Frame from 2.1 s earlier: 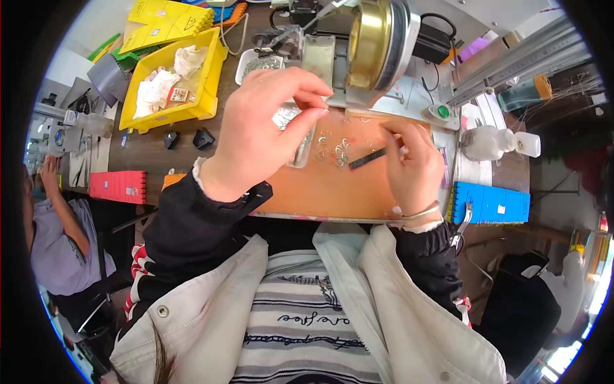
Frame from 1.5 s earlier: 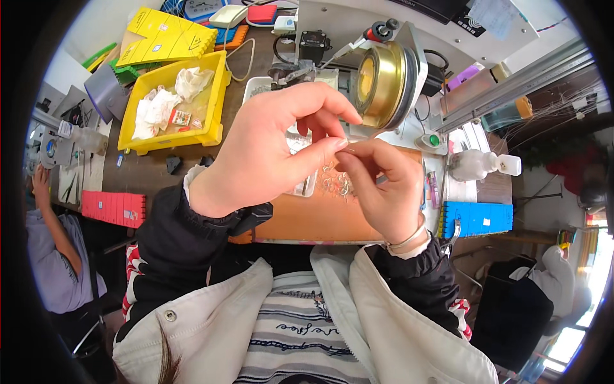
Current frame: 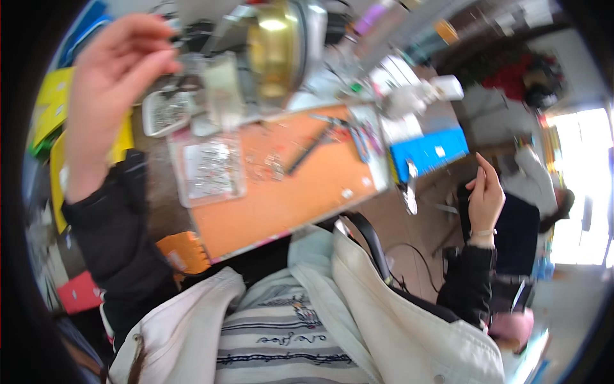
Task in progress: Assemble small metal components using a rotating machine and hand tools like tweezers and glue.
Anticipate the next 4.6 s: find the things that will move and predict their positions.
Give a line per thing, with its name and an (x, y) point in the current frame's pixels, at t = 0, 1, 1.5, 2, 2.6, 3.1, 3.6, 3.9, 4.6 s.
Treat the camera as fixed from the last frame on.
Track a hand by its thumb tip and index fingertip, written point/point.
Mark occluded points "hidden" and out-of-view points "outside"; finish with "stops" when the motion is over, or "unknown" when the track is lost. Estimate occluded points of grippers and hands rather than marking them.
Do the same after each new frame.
left hand: (162, 56)/(171, 34) (166, 65)/(169, 51) (175, 60)/(177, 44) (189, 65)/(188, 53) (194, 63)/(197, 56) (186, 78)/(193, 53) (192, 143)/(136, 89) (206, 139)/(143, 87) (181, 111)/(196, 69)
right hand: (479, 171)/(479, 157) (221, 74)/(218, 85) (227, 72)/(222, 80) (218, 114)/(219, 112) (218, 71)/(213, 75) (211, 72)/(214, 75) (206, 69)/(210, 74) (207, 71)/(209, 75) (212, 121)/(211, 113)

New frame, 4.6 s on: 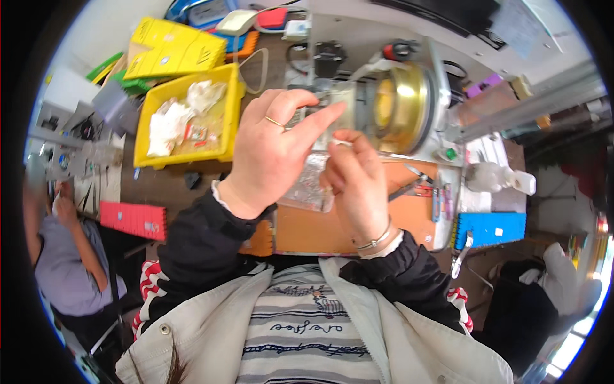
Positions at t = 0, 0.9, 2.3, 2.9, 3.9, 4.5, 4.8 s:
left hand: (307, 125)/(334, 100) (327, 155)/(345, 138) (259, 104)/(284, 93) (274, 122)/(291, 115) (330, 82)/(334, 75) (303, 139)/(316, 126) (324, 74)/(334, 62)
right hand: (332, 144)/(330, 133) (454, 114)/(448, 107) (442, 124)/(437, 124) (329, 198)/(321, 175) (344, 90)/(341, 91) (331, 120)/(322, 126) (339, 95)/(333, 101)

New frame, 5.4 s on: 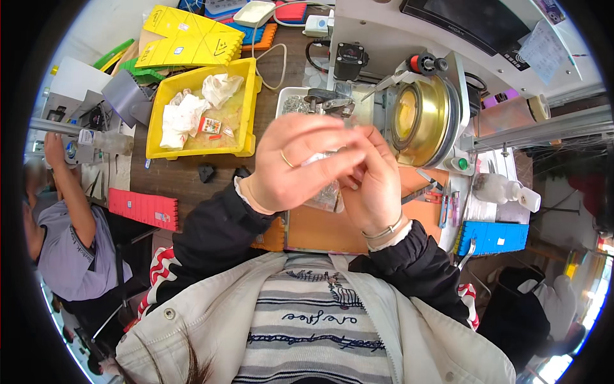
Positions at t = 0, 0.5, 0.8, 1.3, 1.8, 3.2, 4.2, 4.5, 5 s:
thin glue applicator stick: (342, 179) (342, 179) (338, 176) (377, 176) (386, 186) (348, 183) stops
left hand: (336, 161)/(356, 151) (340, 137)/(346, 138) (335, 130)/(343, 131) (334, 131)/(346, 133) (341, 145)/(350, 143) (328, 134)/(341, 138) (342, 147)/(347, 149) stops
right hand: (360, 129)/(357, 135) (374, 196)/(372, 183) (353, 190)/(342, 175) (380, 182)/(382, 168) (402, 203)/(395, 188) (459, 191)/(466, 166) (446, 205)/(451, 196) stops

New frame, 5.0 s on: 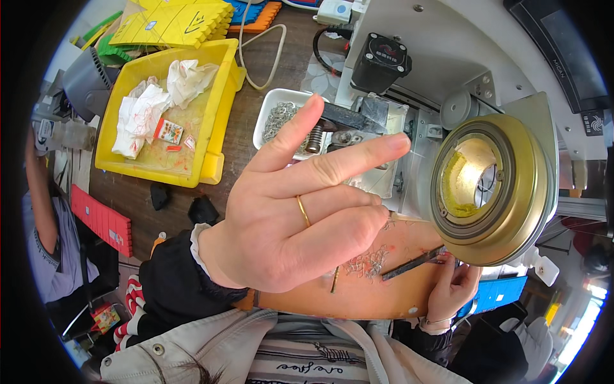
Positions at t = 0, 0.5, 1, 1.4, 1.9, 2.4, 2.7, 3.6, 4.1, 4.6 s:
black tweezers: (414, 263) (414, 263) (414, 263) (414, 263) (414, 263) (414, 263) (414, 263) (414, 263) (413, 259) (452, 287)
left hand: (354, 212)/(363, 217) (356, 210)/(366, 216) (359, 208)/(367, 215) (362, 209)/(367, 216) (360, 209)/(367, 214) (361, 210)/(367, 216) (362, 208)/(369, 215) (365, 186)/(373, 202) (360, 183)/(375, 192) (360, 182)/(373, 191)
right hand: (453, 259)/(463, 251) (454, 259)/(462, 252) (454, 260)/(463, 251) (453, 259)/(463, 252) (451, 258)/(460, 252) (451, 257)/(459, 252) (449, 259)/(461, 252) (459, 267)/(474, 253) (420, 262)/(420, 250) (457, 279)/(465, 278)

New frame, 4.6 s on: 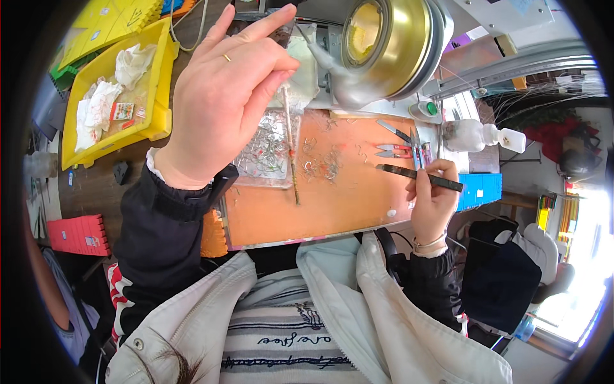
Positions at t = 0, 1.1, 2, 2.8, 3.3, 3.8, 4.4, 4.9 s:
black tweezers: (420, 177) (471, 154) (386, 30) (391, 25) (459, 175) (397, 159) stops
left hand: (278, 64)/(290, 66) (269, 69)/(286, 70) (290, 111)/(303, 89) (282, 119)/(292, 120) (276, 99)/(280, 94) (124, 79)/(125, 74) (109, 104)/(115, 91) (105, 100)/(109, 81)
right hand: (423, 170)/(430, 167) (462, 162)/(463, 140) (358, 52)/(363, 23) (349, 36)/(363, 15) (439, 164)/(446, 153) (395, 164)/(389, 148) (400, 166)/(402, 147) (390, 169)/(392, 153)

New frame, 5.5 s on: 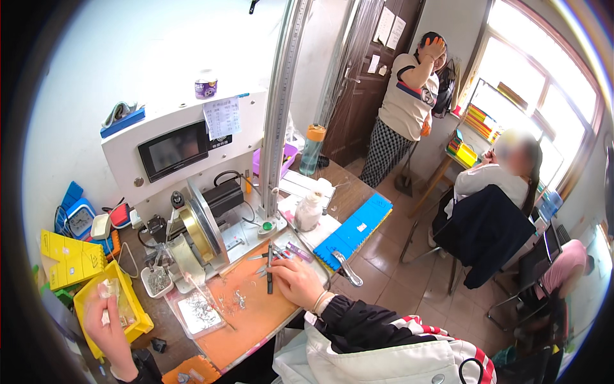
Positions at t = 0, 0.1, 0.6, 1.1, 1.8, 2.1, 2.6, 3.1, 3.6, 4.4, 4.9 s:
blue-handled thread snips: hidden hidden hidden hidden (275, 258) (275, 258) (285, 245) (173, 286) (159, 267) (174, 263) (180, 260)
left hand: (108, 304)/(106, 293) (111, 271)/(111, 259) (132, 245)/(135, 228) (135, 252)/(131, 234) (134, 248)/(132, 232) (140, 250)/(137, 233) (145, 253)/(144, 235) (158, 255)/(154, 251) (159, 251)/(155, 249) (162, 248)/(160, 251) (162, 250)/(160, 253)
right hand: (278, 276)/(272, 270) (280, 275)/(275, 268) (281, 276)/(276, 271) (297, 257)/(292, 246) (292, 258)/(292, 246) (295, 254)/(295, 244) (302, 246)/(306, 238) (209, 276)/(212, 295) (196, 245)/(192, 269) (192, 252)/(196, 271) (187, 251)/(191, 270)

